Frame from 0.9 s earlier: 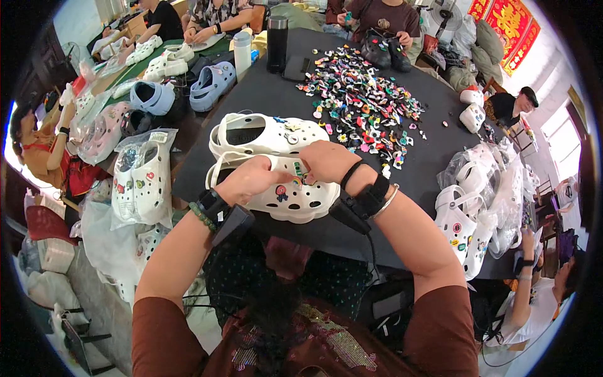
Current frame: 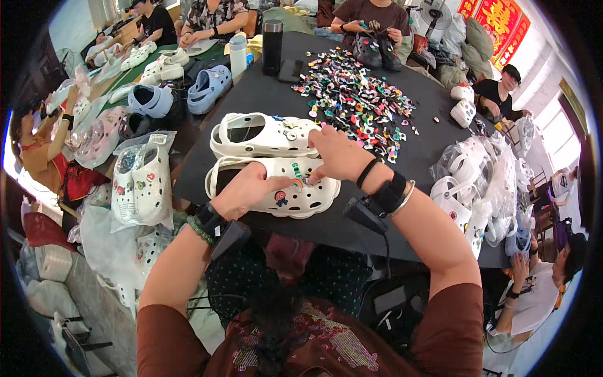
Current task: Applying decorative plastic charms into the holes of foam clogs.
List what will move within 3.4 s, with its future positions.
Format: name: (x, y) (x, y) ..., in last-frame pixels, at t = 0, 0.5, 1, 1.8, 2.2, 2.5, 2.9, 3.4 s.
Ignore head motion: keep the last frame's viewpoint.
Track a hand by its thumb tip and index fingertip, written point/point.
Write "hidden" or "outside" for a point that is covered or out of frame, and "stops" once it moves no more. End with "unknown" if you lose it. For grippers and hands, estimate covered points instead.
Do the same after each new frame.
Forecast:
white foam clog with rainbow charm: (278, 187) (275, 189) (275, 183) (276, 183) (280, 183) (276, 183) (267, 193) (197, 75)
white foam clog with silver and blue charms: (268, 137) (268, 137) (268, 137) (268, 137) (268, 137) (270, 135) (254, 140) (206, 46)
left hand: (292, 183)/(296, 175) (293, 187)/(296, 181) (289, 174)/(291, 168) (276, 182)/(261, 177) (237, 174)/(243, 145) (236, 164)/(235, 148) (226, 175)/(223, 163) (170, 84)/(160, 83)
right hand: (315, 182)/(314, 147) (312, 188)/(304, 152) (309, 176)/(300, 155) (357, 188)/(360, 169) (360, 198)/(365, 186) (358, 198)/(362, 187) (359, 199)/(363, 188) (365, 203)/(366, 193)

